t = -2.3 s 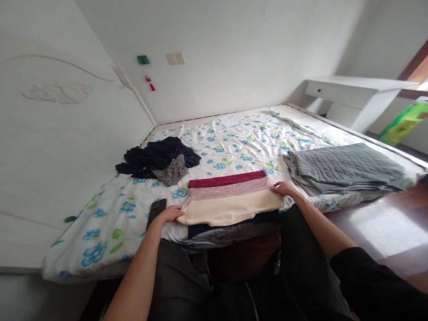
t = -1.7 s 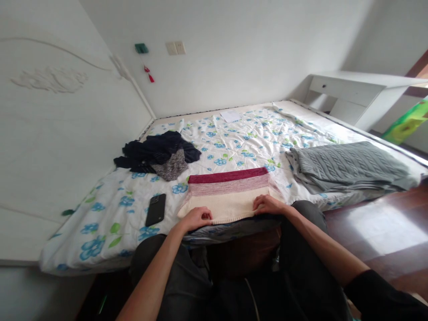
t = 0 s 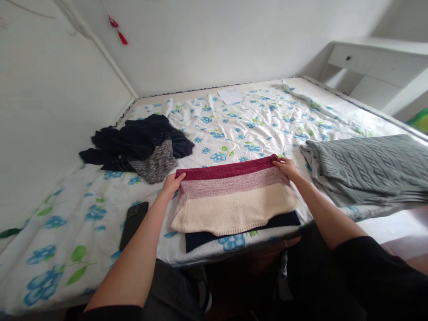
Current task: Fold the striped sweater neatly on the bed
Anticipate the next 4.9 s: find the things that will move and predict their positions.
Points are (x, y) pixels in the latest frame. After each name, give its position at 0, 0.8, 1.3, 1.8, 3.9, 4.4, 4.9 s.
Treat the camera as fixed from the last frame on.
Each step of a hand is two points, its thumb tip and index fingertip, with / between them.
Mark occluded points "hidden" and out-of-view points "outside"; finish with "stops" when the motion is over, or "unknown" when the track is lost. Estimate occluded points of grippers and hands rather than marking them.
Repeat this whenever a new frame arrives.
left hand: (190, 173)/(187, 176) (207, 185)/(194, 173) (204, 186)/(203, 176) (208, 185)/(200, 175) (190, 168)/(187, 170) (195, 205)/(189, 202) (199, 242)/(191, 236)
right hand: (272, 163)/(273, 163) (252, 172)/(252, 166) (201, 184)/(201, 176) (254, 173)/(255, 164) (274, 156)/(274, 159) (275, 179)/(280, 179) unknown

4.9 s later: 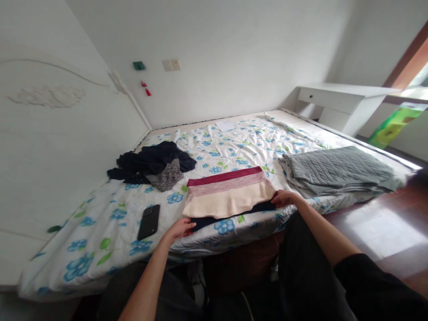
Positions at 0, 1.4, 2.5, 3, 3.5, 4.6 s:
left hand: (200, 225)/(194, 224) (219, 217)/(222, 218) (212, 221)/(217, 219) (220, 222)/(224, 220) (215, 225)/(219, 224) (220, 222)/(220, 220)

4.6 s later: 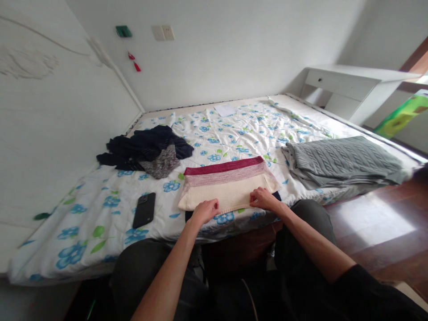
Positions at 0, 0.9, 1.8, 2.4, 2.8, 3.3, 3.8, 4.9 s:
left hand: (218, 212)/(218, 210) (220, 197)/(221, 195) (195, 177)/(190, 171) stops
right hand: (252, 203)/(251, 203) (237, 192)/(239, 180) (221, 187)/(223, 173) (213, 176)/(212, 168) (256, 166)/(256, 160) (255, 159)/(257, 158) (248, 161)/(243, 155) (246, 169)/(244, 163)

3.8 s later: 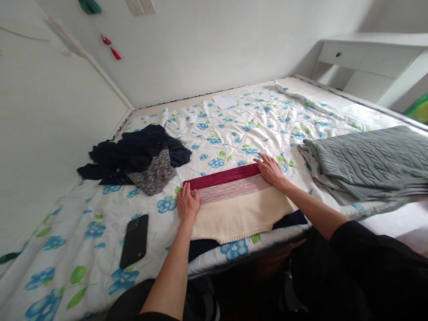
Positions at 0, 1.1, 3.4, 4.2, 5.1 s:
left hand: (195, 190)/(189, 182) (193, 190)/(189, 182) (192, 247)/(186, 242) (189, 236)/(186, 239) (186, 230)/(186, 224)
right hand: (259, 167)/(254, 159) (258, 176)/(255, 167) (299, 218)/(298, 210) (294, 202)/(300, 203) (293, 199)/(291, 198)

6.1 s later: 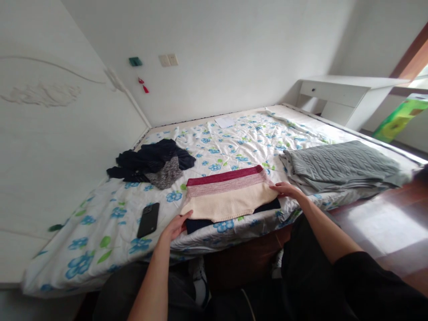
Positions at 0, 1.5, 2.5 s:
left hand: (194, 211)/(193, 213) (217, 221)/(219, 217) (185, 223)/(178, 222)

